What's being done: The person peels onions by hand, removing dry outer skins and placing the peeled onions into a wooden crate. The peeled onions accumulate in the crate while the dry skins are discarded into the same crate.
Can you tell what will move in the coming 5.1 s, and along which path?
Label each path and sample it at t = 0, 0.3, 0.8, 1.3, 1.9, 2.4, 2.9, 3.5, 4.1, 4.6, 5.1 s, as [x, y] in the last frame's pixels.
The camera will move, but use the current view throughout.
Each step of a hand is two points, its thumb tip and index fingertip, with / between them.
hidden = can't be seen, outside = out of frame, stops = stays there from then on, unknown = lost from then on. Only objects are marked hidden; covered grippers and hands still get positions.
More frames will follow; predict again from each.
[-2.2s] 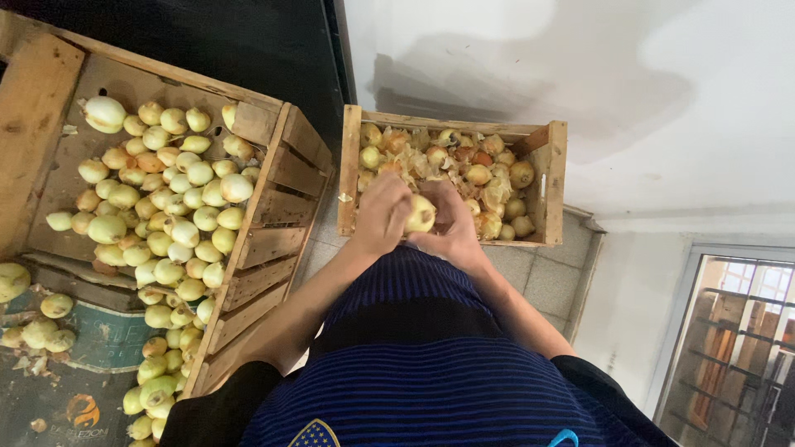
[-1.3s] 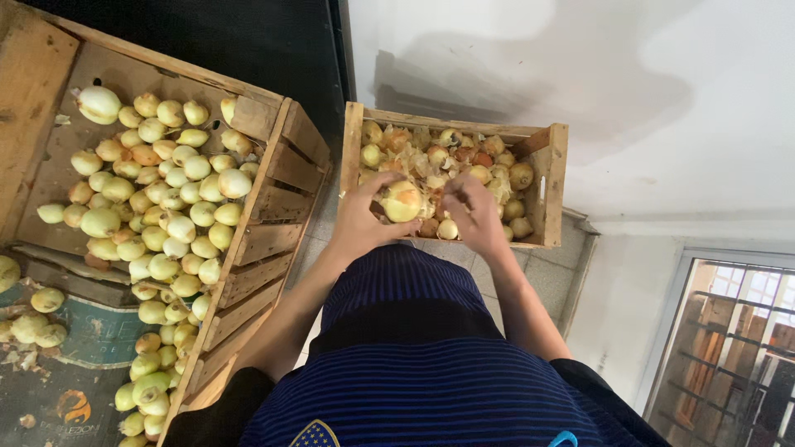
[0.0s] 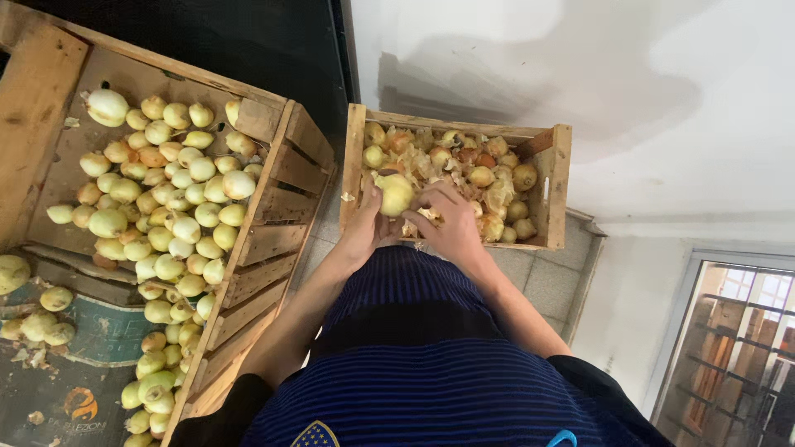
pale yellow onion: [394, 195] [393, 197] [392, 198] [391, 207] [392, 204] [396, 222] [393, 230] [422, 238] [435, 218] stops
left hand: [376, 183]/[380, 166] [381, 201]/[372, 179] [403, 213]/[387, 180] [415, 220]/[399, 182] [413, 227]/[397, 178] [402, 240]/[405, 196] [388, 230]/[408, 210] [411, 222]/[435, 226] [424, 213]/[438, 198] [422, 208]/[445, 225] [461, 234]/[444, 196]
right hand: [401, 213]/[414, 207] [403, 213]/[417, 207] [400, 220]/[413, 215] [406, 214]/[409, 199] [408, 213]/[414, 206] [406, 239]/[413, 212] [412, 216]/[405, 216] [438, 223]/[439, 225] [453, 204]/[457, 199] [460, 200]/[457, 210] [455, 207]/[465, 229]

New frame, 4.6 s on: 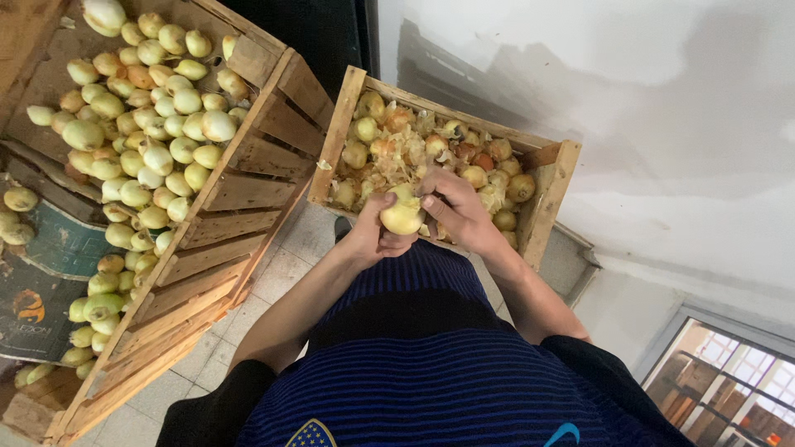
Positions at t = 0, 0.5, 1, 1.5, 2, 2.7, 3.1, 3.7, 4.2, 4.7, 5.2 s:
pale yellow onion: [401, 212] [399, 209] [402, 232] [413, 215] [413, 222] [401, 204] [392, 204] [358, 185] [360, 194] [373, 201] [366, 201]
left hand: [392, 194]/[414, 217] [421, 231]/[413, 187] [421, 256]/[425, 209] [436, 240]/[416, 190] [398, 200]/[426, 201] [387, 175]/[419, 190] [374, 172]/[411, 192] [337, 160]/[373, 177] [343, 173]/[372, 170] [356, 183]/[384, 174] [347, 177]/[376, 181]
right hand: [428, 194]/[424, 204] [420, 201]/[425, 227] [424, 231]/[442, 241] [460, 197]/[447, 210] [440, 220]/[429, 224] [415, 223]/[414, 192] [414, 203]/[416, 198] [383, 208]/[381, 206] [361, 216]/[379, 198] [372, 224]/[398, 214] [380, 209]/[386, 201]

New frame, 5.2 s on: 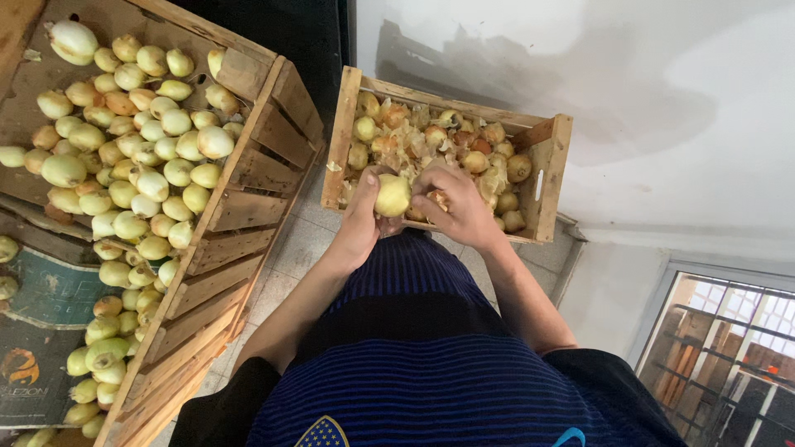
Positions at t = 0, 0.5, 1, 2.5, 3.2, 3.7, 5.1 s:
pale yellow onion: [391, 195] [391, 185] [378, 174] [363, 176] [191, 165] hidden hidden
small yellow onion: hidden hidden hidden [459, 167] [441, 174] [439, 188] [411, 166]
left hand: [372, 173]/[397, 175] [370, 167]/[386, 167] [363, 155]/[383, 156] [374, 181]/[360, 156] [201, 168]/[165, 151] [221, 141]/[222, 122] [413, 169]/[416, 157]
right hand: [410, 199]/[415, 191] [407, 184]/[413, 176] [401, 204]/[421, 190] [470, 151]/[451, 156] [431, 176]/[434, 160] [431, 188]/[442, 162] [418, 177]/[425, 158]

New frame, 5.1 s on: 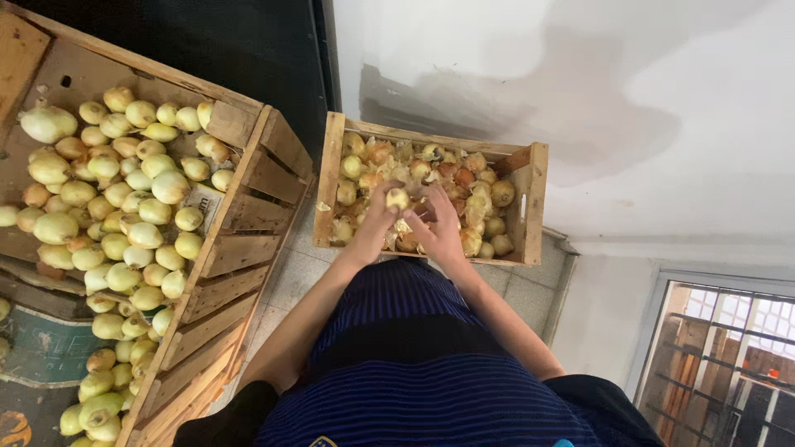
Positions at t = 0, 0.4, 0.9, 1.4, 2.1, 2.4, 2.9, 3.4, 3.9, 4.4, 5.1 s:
small yellow onion: [397, 200] [389, 198] [418, 216] [467, 227] [429, 224] [437, 223] [436, 221] [421, 223] [409, 217] [403, 229] [411, 221]
left hand: [399, 204]/[403, 190] [381, 197]/[393, 178] [439, 233]/[427, 195] [485, 242]/[474, 208] [441, 241]/[431, 205] [448, 247]/[438, 209] [447, 243]/[436, 210] [433, 239]/[422, 210] [419, 229]/[407, 206] [420, 243]/[407, 211] [428, 237]/[421, 200]
right hand: [405, 210]/[411, 191] [413, 202]/[414, 203] [441, 207]/[422, 201] [481, 217]/[468, 211] [444, 232]/[446, 224] [457, 219]/[454, 214] [446, 231]/[456, 218] [433, 230]/[439, 222] [427, 215]/[426, 213] [420, 223]/[420, 224] [426, 221]/[423, 212]

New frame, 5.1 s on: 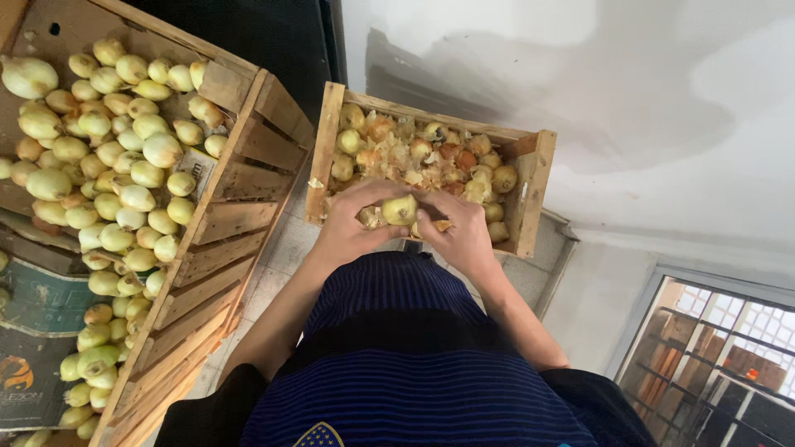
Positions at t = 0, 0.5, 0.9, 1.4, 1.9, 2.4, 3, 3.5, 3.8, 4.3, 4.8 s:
small yellow onion: [399, 210] [373, 207] [357, 197] [393, 212] [393, 208] [392, 217] [391, 227] [334, 220] [298, 215] [246, 208] hidden
large golden onion: [504, 178] [504, 178] [504, 178] [489, 176] [469, 174] [422, 200] [405, 198] [419, 203] [422, 196] [361, 196] [346, 189]
left hand: [415, 229]/[410, 191] [369, 185]/[389, 187] [380, 218]/[372, 208] [417, 221]/[403, 216] [387, 184]/[405, 200] [434, 203]/[422, 186] [409, 192]/[405, 178] [428, 214]/[422, 180] [405, 208]/[395, 182] [258, 201]/[246, 191] [274, 169]/[278, 152]
right hand: [415, 211]/[413, 201] [411, 214]/[412, 219] [437, 225]/[435, 223] [489, 175]/[501, 162] [461, 170]/[465, 149] [437, 175]/[418, 176] [418, 223]/[419, 181] [431, 181]/[421, 173] [408, 200]/[418, 177] [363, 172]/[355, 181] [353, 186]/[348, 172]

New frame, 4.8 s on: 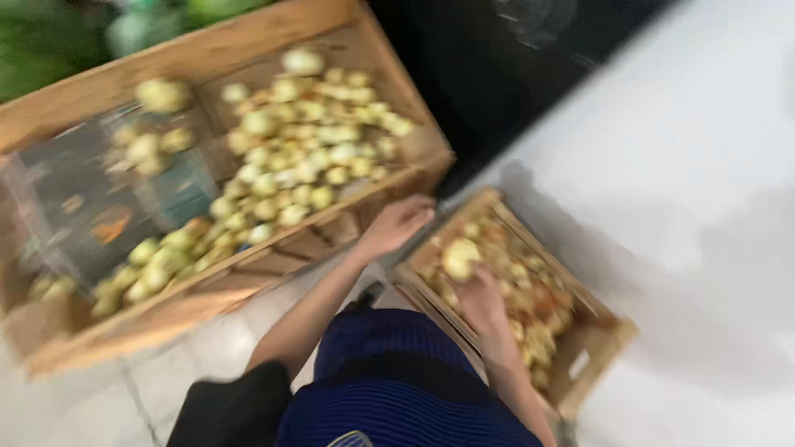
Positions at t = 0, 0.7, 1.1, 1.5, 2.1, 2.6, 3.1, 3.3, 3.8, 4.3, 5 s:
large golden onion: [461, 258] [515, 290] [515, 298] [513, 289] [498, 296] [504, 291] [511, 296] [509, 297] [510, 294] [517, 298] [511, 290]
left hand: [433, 212]/[433, 202] [518, 274]/[515, 280] [521, 279]/[520, 282] [520, 298]/[532, 274] [504, 278]/[503, 279] [506, 298]/[496, 278] [509, 271]/[503, 253] [510, 302]/[499, 286] [506, 264]/[506, 250] [527, 320]/[525, 279] [519, 307]/[520, 270]
right hand: [467, 260]/[465, 248] [495, 296]/[523, 277] [526, 303]/[524, 286] [522, 293]/[524, 289] [517, 296]/[513, 291] [521, 288]/[497, 279] [530, 294]/[508, 284] [521, 294]/[510, 286] [508, 295]/[524, 281] [540, 292]/[534, 283] [536, 297]/[527, 279]

